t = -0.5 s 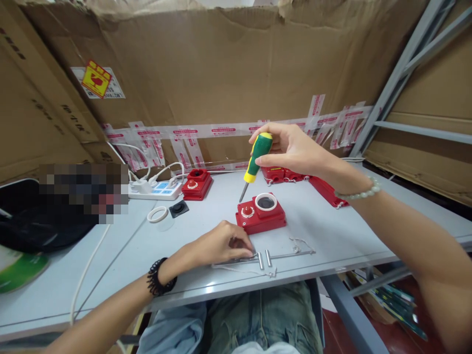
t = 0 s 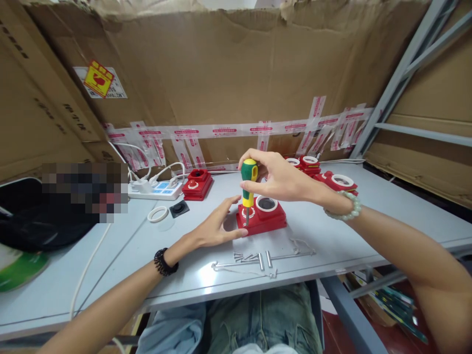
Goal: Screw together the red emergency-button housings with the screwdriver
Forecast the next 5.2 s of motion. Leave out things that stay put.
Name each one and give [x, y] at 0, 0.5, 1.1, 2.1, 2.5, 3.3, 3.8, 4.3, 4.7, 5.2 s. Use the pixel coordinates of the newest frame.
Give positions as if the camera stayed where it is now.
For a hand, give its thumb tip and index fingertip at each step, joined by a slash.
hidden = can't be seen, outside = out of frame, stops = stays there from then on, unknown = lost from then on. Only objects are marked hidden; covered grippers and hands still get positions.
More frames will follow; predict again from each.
green and yellow screwdriver: [249, 188] [250, 187] [249, 191] [240, 203] [242, 201] [246, 200] [243, 191] [244, 193] [247, 193] [249, 190]
left hand: [247, 230]/[245, 200] [252, 229]/[252, 208] stops
right hand: [245, 185]/[243, 172] [246, 183]/[246, 172] [242, 189]/[252, 188] [224, 188]/[230, 187] [228, 190]/[245, 187] [233, 186]/[240, 182] [246, 198]/[226, 190] [240, 190]/[230, 183] [244, 190]/[227, 173] [244, 198]/[231, 178]

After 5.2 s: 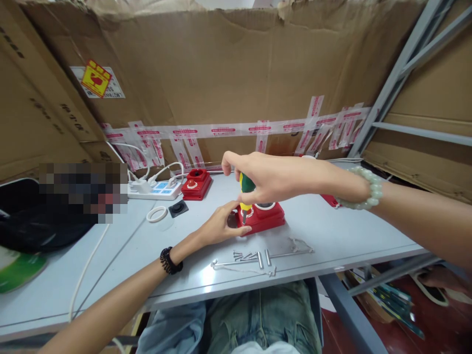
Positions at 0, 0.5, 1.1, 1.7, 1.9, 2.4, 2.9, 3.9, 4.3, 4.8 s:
green and yellow screwdriver: [246, 190] [247, 190] [247, 187] [239, 182] [241, 184] [281, 153] [303, 171] [318, 178] [316, 180] [310, 180]
red housing cover with button: [260, 213] [260, 213] [260, 213] [260, 213] [260, 213] [260, 213] [260, 213] [283, 160] [279, 163] [273, 166]
white plastic ring: [264, 206] [264, 206] [264, 206] [264, 206] [264, 206] [264, 206] [264, 206] [294, 152] [290, 155] [284, 159]
black square insert: [264, 203] [264, 203] [264, 203] [264, 203] [264, 203] [264, 203] [264, 203] [269, 206] [255, 190] [160, 208]
small silver screw: hidden hidden [244, 225] [243, 220] [241, 223] [237, 251] [237, 253] hidden hidden hidden
left hand: [250, 227]/[250, 210] [251, 227]/[250, 208] [250, 230]/[248, 201] [245, 220]/[238, 222] [247, 223]/[240, 226] [239, 250]/[236, 249] [243, 225]/[242, 211] [278, 219]/[283, 203] [267, 198]/[271, 192] [177, 209]/[176, 207]
right hand: [242, 198]/[229, 178] [247, 195]/[226, 175] [247, 192]/[232, 175] [250, 184]/[225, 167] [250, 185]/[226, 170] [277, 158]/[277, 131] [288, 161]/[290, 154] [291, 168]/[289, 158] [288, 170]/[289, 160] [282, 174]/[284, 162]

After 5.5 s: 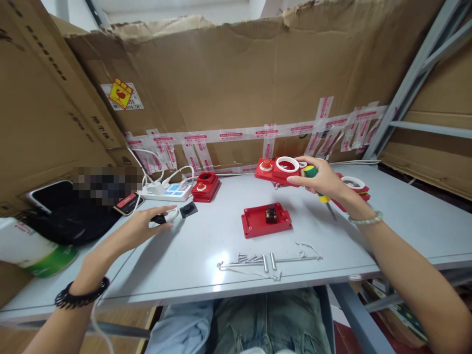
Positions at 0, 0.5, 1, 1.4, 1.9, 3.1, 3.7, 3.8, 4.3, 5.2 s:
green and yellow screwdriver: [317, 185] [316, 185] [314, 188] [298, 195] [301, 197] [285, 197] [287, 196] [286, 199] [281, 205] [280, 205]
red housing cover with button: [278, 171] [277, 173] [276, 184] [268, 205] [272, 194] [256, 197] [262, 195] [260, 199] [254, 205] [254, 204]
white plastic ring: [288, 164] [287, 166] [284, 178] [275, 197] [259, 190] [246, 193] [250, 192] [248, 196] [242, 200] [242, 200]
black square insert: [159, 218] [187, 207] [184, 211] stops
left hand: [175, 223]/[176, 208] [198, 208]/[194, 198] [260, 212]/[255, 190] [267, 222]/[265, 192] [262, 201]/[264, 172] [234, 191]/[240, 180] [246, 204]/[251, 185] [243, 199]/[248, 193] [243, 192]/[245, 190] [244, 197]/[246, 197]
right hand: [287, 180]/[290, 166] [287, 183]/[288, 167] [287, 192]/[286, 173] [281, 213]/[274, 192] [276, 214]/[265, 178] [267, 209]/[259, 174] [267, 212]/[261, 175] [266, 213]/[260, 177] [266, 210]/[255, 184] [264, 210]/[255, 183]

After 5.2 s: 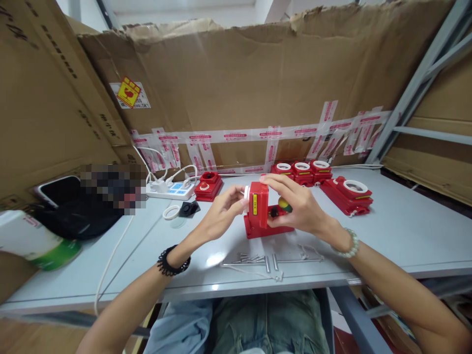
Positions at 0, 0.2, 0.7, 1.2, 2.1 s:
green and yellow screwdriver: [284, 206] [279, 208] [287, 205] [295, 195] [321, 187]
red housing cover with button: [258, 205] [253, 207] [260, 204] [274, 189] [270, 213]
white plastic ring: [246, 200] [240, 200] [173, 197] [180, 204] [175, 212]
left hand: [249, 197]/[250, 197] [247, 192]/[242, 209] [185, 195]/[177, 193] [193, 203]/[191, 184] [266, 233]/[271, 200]
right hand: [268, 211]/[260, 183] [263, 210]/[254, 187] [270, 204]/[262, 184] [271, 209]/[276, 171] [294, 171]/[299, 155]

